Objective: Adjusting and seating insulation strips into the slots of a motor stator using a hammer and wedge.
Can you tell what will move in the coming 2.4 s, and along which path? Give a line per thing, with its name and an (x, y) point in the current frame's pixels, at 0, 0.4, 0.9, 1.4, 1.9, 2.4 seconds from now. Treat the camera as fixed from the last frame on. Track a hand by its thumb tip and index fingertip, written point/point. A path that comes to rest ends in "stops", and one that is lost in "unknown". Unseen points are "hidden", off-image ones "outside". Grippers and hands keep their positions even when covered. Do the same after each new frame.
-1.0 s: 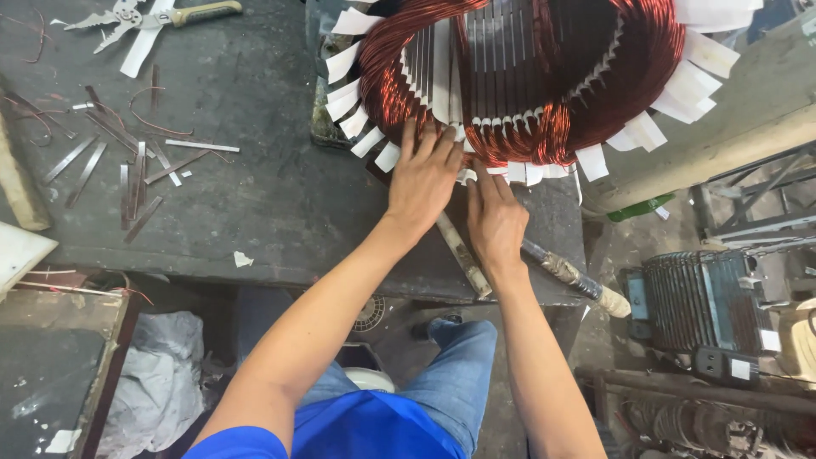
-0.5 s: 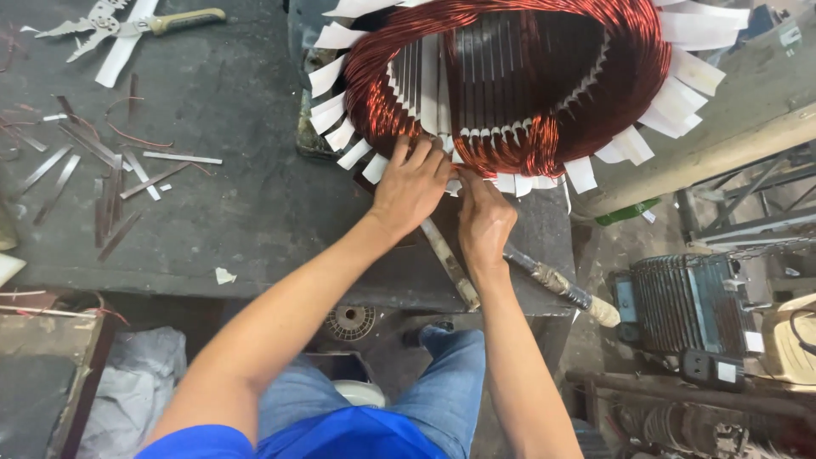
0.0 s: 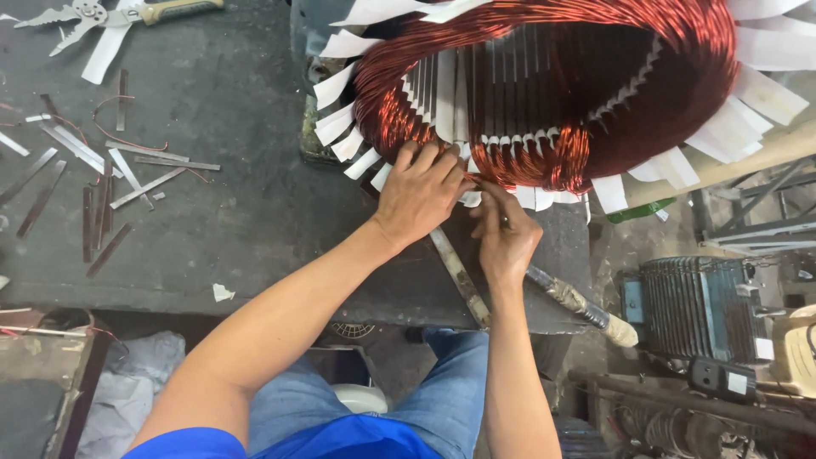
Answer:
bundle of copper winding wires: (474, 112) (472, 112) (472, 108) (474, 107) (468, 106) (459, 102)
right hand: (486, 195)/(485, 181) (488, 195)/(488, 184) (494, 122)/(501, 109) (486, 56)/(498, 51) (475, 153)/(482, 144) (460, 172)/(452, 161)

